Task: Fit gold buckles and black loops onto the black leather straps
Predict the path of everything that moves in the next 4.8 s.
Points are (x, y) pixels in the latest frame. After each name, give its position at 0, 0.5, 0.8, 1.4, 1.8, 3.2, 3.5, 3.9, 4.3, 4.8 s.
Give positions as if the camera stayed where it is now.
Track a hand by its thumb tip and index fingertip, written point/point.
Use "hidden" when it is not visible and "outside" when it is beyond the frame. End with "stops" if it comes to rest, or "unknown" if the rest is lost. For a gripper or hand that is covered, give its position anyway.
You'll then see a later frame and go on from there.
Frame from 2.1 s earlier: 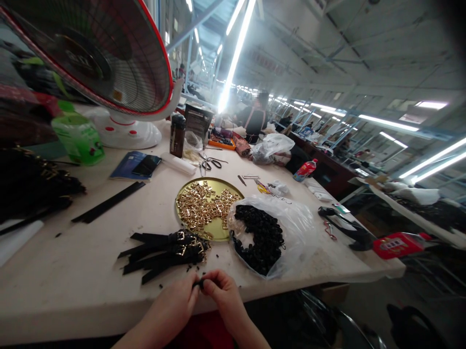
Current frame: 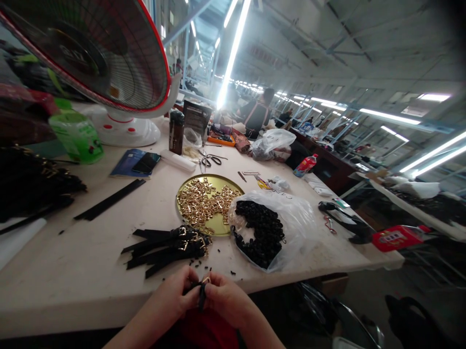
black leather strap: (194, 288) (195, 291) (189, 298) (190, 304) (189, 301) (173, 262) (171, 264) hidden hidden hidden
black leather strap: (116, 200) (116, 200) (116, 200) (116, 200) (116, 200) (116, 194) (122, 213) (148, 231) (190, 260) (205, 285)
gold buckle: (206, 281) (214, 279) (211, 288) hidden hidden (201, 255) (199, 258) hidden hidden hidden
left hand: (206, 285)/(198, 289) (197, 300)/(199, 295) (190, 306)/(196, 302) (195, 307)/(201, 302) (192, 310)/(196, 307) (125, 194)/(126, 196) (128, 213)/(128, 216) unknown
right hand: (204, 292)/(204, 289) (205, 284)/(210, 271) (199, 295)/(204, 291) (202, 306)/(198, 307) (204, 299)/(204, 298) (194, 265)/(201, 246) (193, 267)/(201, 246) (244, 239)/(242, 231) (254, 223)/(249, 223) (235, 252)/(231, 257)

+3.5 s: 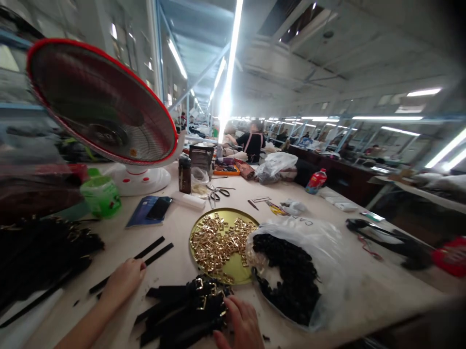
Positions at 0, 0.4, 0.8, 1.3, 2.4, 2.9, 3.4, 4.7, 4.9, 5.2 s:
black leather strap: (138, 269) (164, 290) (215, 334) outside (192, 334) outside outside (204, 303) (207, 296) (203, 337)
gold buckle: hidden hidden hidden hidden hidden hidden hidden hidden (243, 241) (242, 259)
small black loop: hidden hidden hidden (259, 313) (238, 346) (235, 329) (225, 344) hidden hidden hidden
right hand: (217, 333)/(223, 301) (270, 286)/(266, 275) (278, 260)/(272, 260) (264, 308)/(260, 315) (242, 342)/(241, 343) (241, 331)/(240, 329) (233, 348)/(233, 337) (245, 245)/(241, 248) (244, 247)/(242, 251) (227, 302)/(219, 304)

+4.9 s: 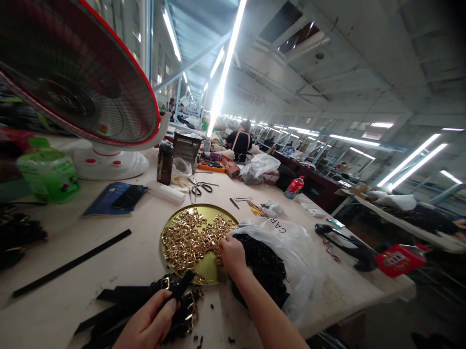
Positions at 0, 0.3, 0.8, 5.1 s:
black leather strap: (170, 304) (164, 342) outside hidden
gold buckle: (221, 240) (217, 259) (203, 330) hidden
left hand: (184, 297)/(179, 309) (191, 300)/(182, 324) outside unknown
right hand: (221, 247)/(219, 251) (195, 308)/(186, 311) (206, 331)/(210, 326) unknown

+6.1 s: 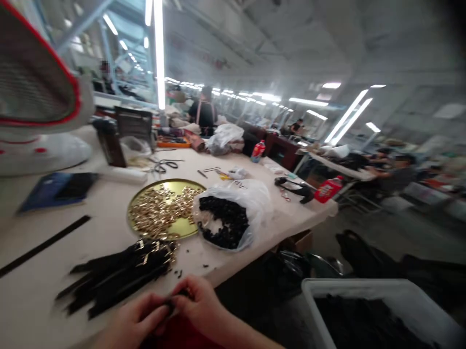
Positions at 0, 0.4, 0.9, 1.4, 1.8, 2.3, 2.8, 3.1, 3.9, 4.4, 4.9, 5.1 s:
black leather strap: (167, 306) (148, 318) (125, 294) (91, 276) hidden hidden hidden hidden hidden hidden hidden hidden
black leather strap: (44, 245) (44, 245) (44, 245) (13, 262) (76, 252) (129, 285) (149, 285) (158, 292) (161, 306) (161, 303) (168, 298) (153, 292)
gold buckle: hidden (171, 300) (149, 273) (130, 253) hidden hidden hidden hidden hidden hidden hidden hidden
gold buckle: hidden hidden hidden hidden hidden (186, 223) hidden hidden hidden hidden hidden (191, 282)
small black loop: hidden hidden hidden hidden hidden hidden hidden hidden (186, 258) (174, 288) hidden hidden
right hand: (170, 305)/(171, 300) (161, 310)/(163, 304) (141, 283)/(145, 279) (132, 259)/(130, 251) (180, 218)/(181, 216) (192, 224)/(187, 222) (221, 215)/(219, 217) (222, 217)/(220, 219) (188, 253)/(184, 257) (176, 288)/(173, 284) (170, 290)/(176, 273) (186, 262)/(181, 262)

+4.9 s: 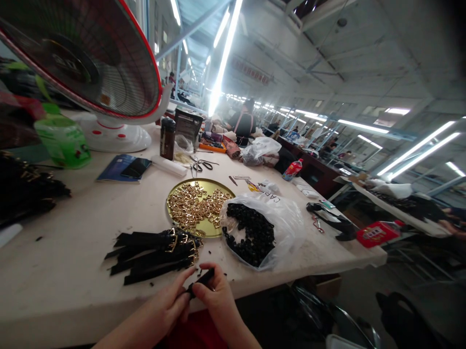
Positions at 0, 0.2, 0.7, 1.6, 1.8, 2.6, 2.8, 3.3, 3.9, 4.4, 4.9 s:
black leather strap: (192, 288) (181, 276) (191, 269) (188, 292) (188, 288) (187, 294) (185, 294) (188, 279) (191, 275) (193, 269) (185, 271)
gold buckle: hidden (216, 282) (204, 269) (196, 284) (197, 282) (197, 289) (197, 284) hidden hidden hidden hidden
small black loop: hidden hidden hidden hidden hidden hidden hidden hidden hidden (234, 236) (204, 261)
left hand: (192, 291)/(195, 271) (192, 275)/(191, 278) (209, 265)/(205, 271) (201, 292)/(205, 285) (202, 287)/(196, 296) (199, 294)/(194, 306) (199, 289)/(193, 303) (201, 282)/(198, 286) (205, 272)/(201, 277) (206, 265)/(198, 276) (198, 267)/(194, 275)
right hand: (199, 282)/(204, 267) (215, 260)/(209, 258) (206, 262)/(200, 255) (196, 288)/(192, 275) (203, 279)/(198, 284) (204, 288)/(203, 295) (205, 284)/(203, 289) (235, 249)/(233, 248) (248, 229)/(247, 230) (235, 233)/(232, 234) (201, 268)/(210, 261)

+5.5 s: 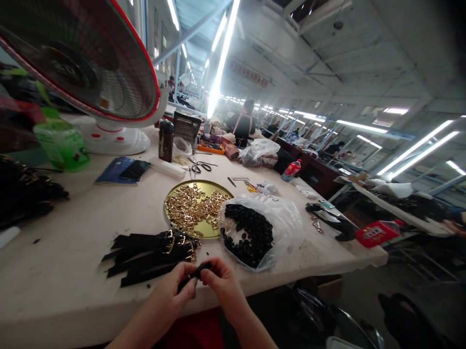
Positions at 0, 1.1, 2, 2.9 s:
black leather strap: (188, 278) (179, 295) (181, 306) (154, 258)
gold buckle: hidden (196, 287) (205, 295) (182, 247)
left hand: (196, 278)/(197, 277) (188, 290)/(186, 285) (181, 314)/(187, 310) (160, 277)/(165, 240)
right hand: (201, 274)/(202, 268) (191, 299)/(194, 293) (190, 299)/(195, 296) (180, 257)/(181, 246)

